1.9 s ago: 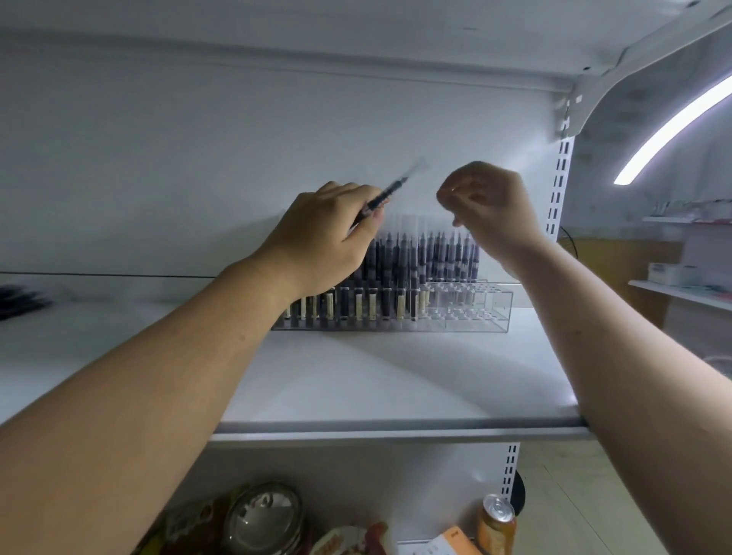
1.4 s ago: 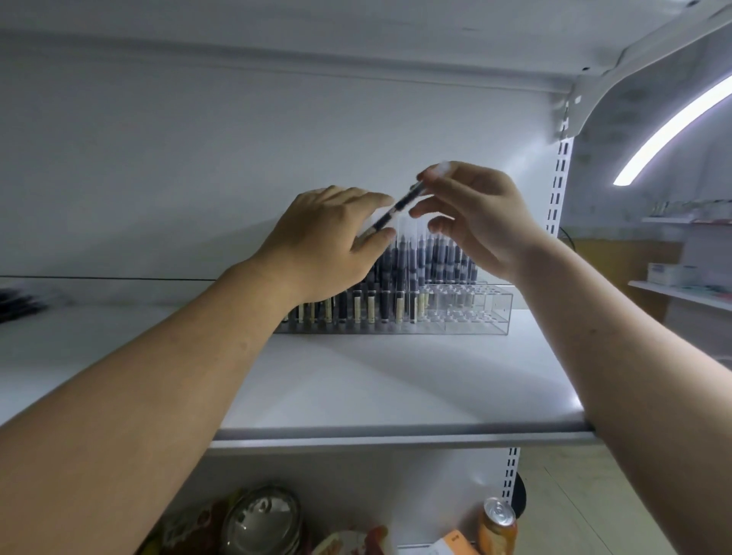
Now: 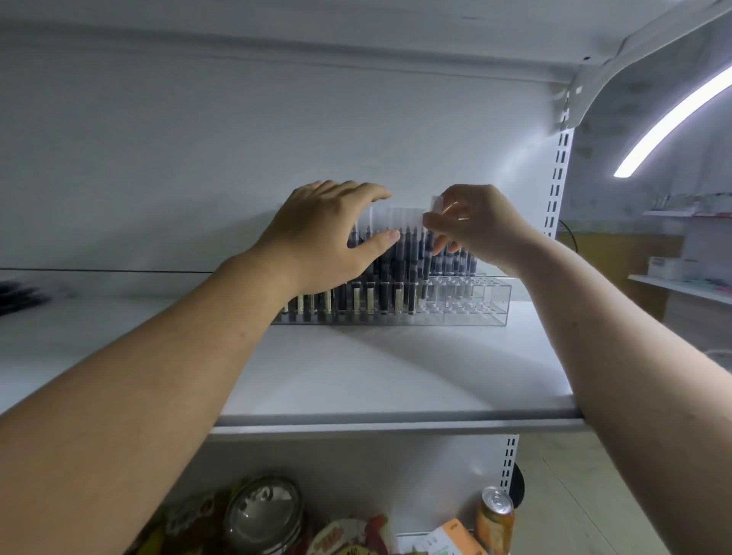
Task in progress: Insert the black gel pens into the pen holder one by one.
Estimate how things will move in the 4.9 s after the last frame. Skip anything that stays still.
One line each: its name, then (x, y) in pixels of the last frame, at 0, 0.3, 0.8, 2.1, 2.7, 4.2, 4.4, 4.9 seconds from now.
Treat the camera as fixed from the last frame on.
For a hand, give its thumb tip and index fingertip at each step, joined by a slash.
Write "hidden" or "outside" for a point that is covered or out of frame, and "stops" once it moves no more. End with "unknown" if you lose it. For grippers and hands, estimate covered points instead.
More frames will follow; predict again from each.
bunch of black gel pens: (17, 298) (17, 298) (17, 298) outside outside (412, 196) (404, 196) (398, 193)
black gel pen with clear cap: hidden hidden hidden hidden hidden hidden (424, 215) (452, 216)
left hand: (395, 232)/(384, 198) (393, 233)/(384, 199) (377, 188)/(366, 164) (18, 311)/outside (22, 311)/outside (428, 221)/(432, 230) (422, 215)/(424, 229) (416, 213)/(428, 222)
right hand: (423, 224)/(435, 228) (420, 236)/(429, 241) (412, 164)/(421, 153) (22, 256)/(34, 261) (33, 254)/(43, 266) (438, 192)/(435, 210) (440, 192)/(436, 211) (461, 187)/(457, 199)

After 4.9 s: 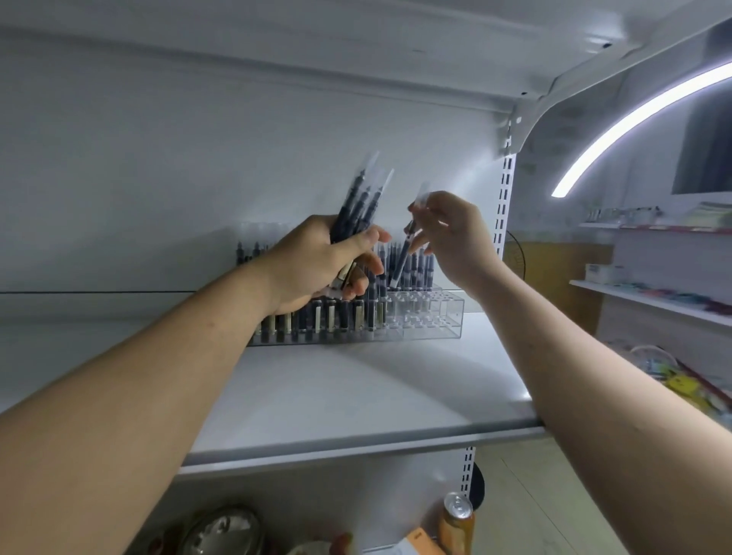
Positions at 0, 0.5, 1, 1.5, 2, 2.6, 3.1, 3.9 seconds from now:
black gel pen with clear cap: (408, 236) (391, 261) (388, 284) hidden hidden hidden hidden hidden
black gel pen with clear cap: hidden hidden hidden (378, 231) (405, 226) (403, 262) (398, 269) (396, 282)
left hand: (373, 235)/(386, 243) (365, 223)/(373, 227) (366, 225)/(378, 231) (372, 233)/(383, 240) (375, 238)/(388, 241) (368, 237)/(380, 244) stops
right hand: (416, 209)/(413, 220) (395, 232)/(398, 245) (390, 260)/(402, 268) (397, 238)/(397, 234) (434, 186)/(424, 204) (404, 233)/(407, 251) (397, 245)/(404, 259) (395, 256)/(401, 271)

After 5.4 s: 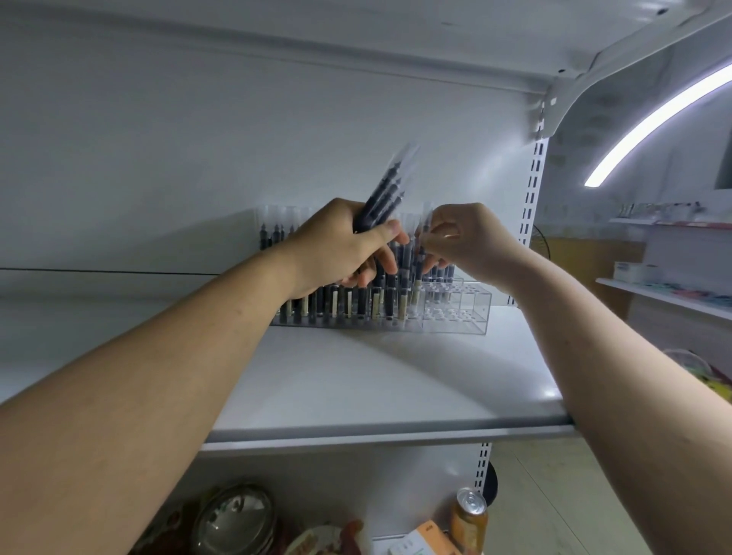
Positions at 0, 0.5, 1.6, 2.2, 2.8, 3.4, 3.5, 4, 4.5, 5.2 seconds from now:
black gel pen with clear cap: hidden hidden (408, 222) (431, 239) (423, 258) hidden hidden hidden hidden hidden
black gel pen with clear cap: hidden hidden hidden hidden hidden (392, 220) (396, 221) (429, 205) (443, 226) (430, 264)
left hand: (393, 226)/(397, 246) (394, 230)/(397, 249) (405, 233)/(414, 252) (394, 209)/(389, 237) (393, 210)/(391, 234) (395, 225)/(402, 237) (397, 226)/(408, 239) (397, 216)/(413, 238) (394, 220)/(398, 238) (387, 220)/(397, 235)
right hand: (427, 243)/(431, 251) (423, 250)/(427, 257) (430, 193)/(422, 205) (432, 208)/(434, 221) (418, 233)/(432, 246) (431, 199)/(433, 203) (432, 195)/(428, 198) (458, 174)/(452, 184) (453, 190)/(450, 195) (429, 237)/(427, 241)

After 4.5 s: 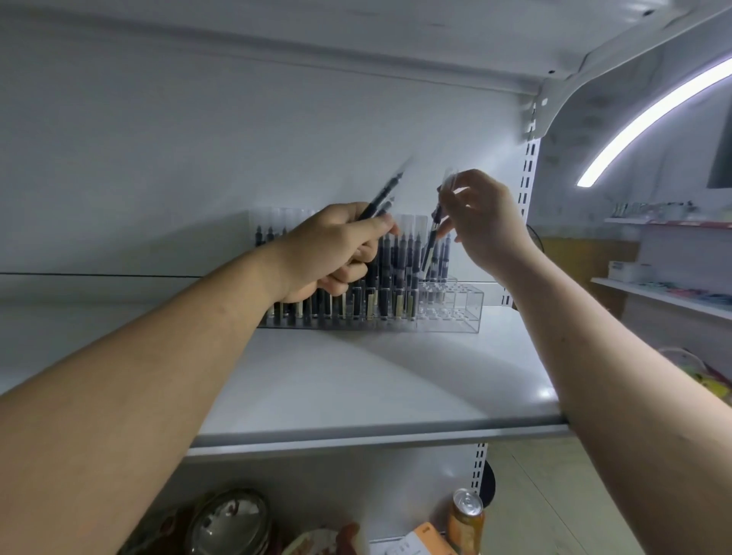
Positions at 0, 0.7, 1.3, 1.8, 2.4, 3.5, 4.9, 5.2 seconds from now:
black gel pen with clear cap: (436, 227) (423, 265) hidden hidden hidden hidden hidden hidden
black gel pen with clear cap: hidden hidden (395, 217) (415, 211) (437, 237) hidden hidden hidden
black gel pen with clear cap: hidden hidden hidden hidden hidden (400, 215) (429, 266) hidden
left hand: (386, 221)/(390, 239) (379, 221)/(389, 236) (389, 232)/(404, 249) (391, 231)/(405, 246) (385, 226)/(394, 241) (388, 230)/(400, 252) stops
right hand: (445, 190)/(442, 195) (422, 238)/(420, 242) (444, 186)/(433, 189) (439, 181)/(436, 192) (442, 200)/(441, 207) (424, 203)/(423, 209) (430, 236)/(434, 241) (438, 201)/(430, 191)

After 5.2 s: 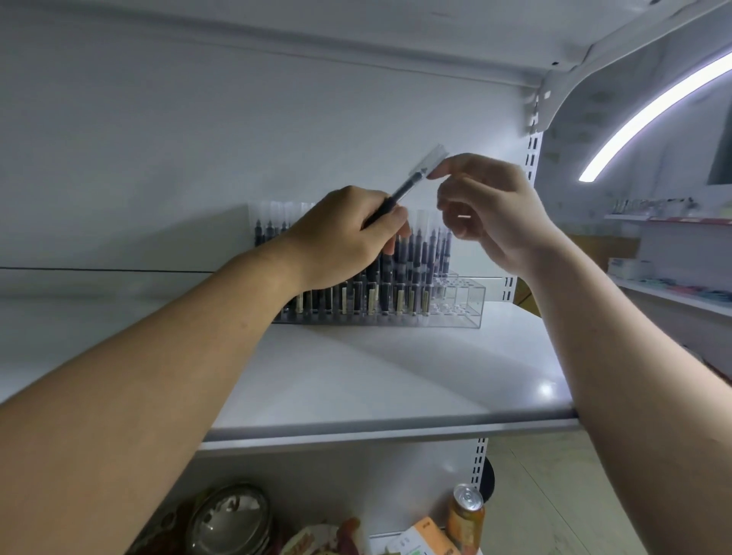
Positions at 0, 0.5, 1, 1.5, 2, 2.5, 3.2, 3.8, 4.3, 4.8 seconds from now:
black gel pen with clear cap: (393, 199) (448, 196) (444, 229) (436, 260) hidden hidden hidden hidden hidden hidden
left hand: (397, 212)/(399, 241) (422, 251)/(419, 242) (422, 232)/(417, 189) (411, 229)/(406, 186) (406, 223)/(396, 184) (171, 166)/(156, 134) outside outside outside outside
right hand: (440, 194)/(432, 182) (467, 165)/(464, 171) (452, 194)/(450, 200) (437, 239)/(437, 243) (458, 202)/(454, 189) (205, 149)/(217, 134) outside outside outside (35, 151)/(36, 173)

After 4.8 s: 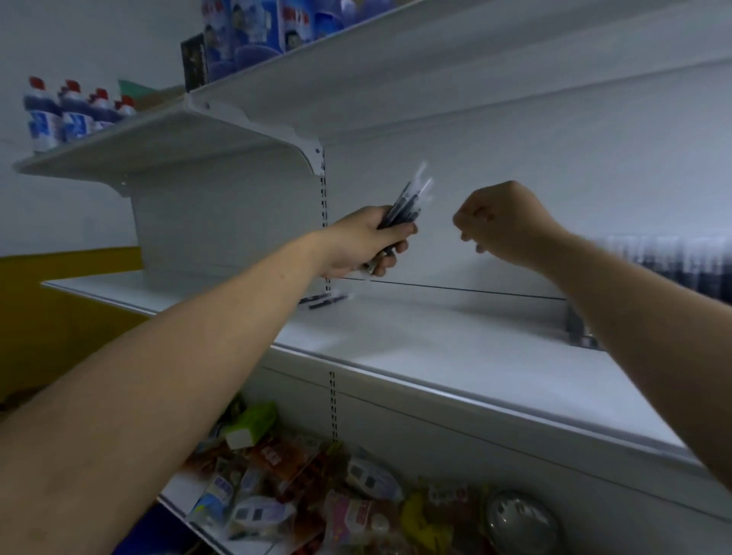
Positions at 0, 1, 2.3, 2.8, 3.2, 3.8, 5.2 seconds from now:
bunch of black gel pens: (399, 215) outside outside outside outside outside outside
left hand: (408, 227)/(411, 235) outside outside outside outside outside outside
right hand: (463, 215)/(460, 229) outside outside outside outside outside outside

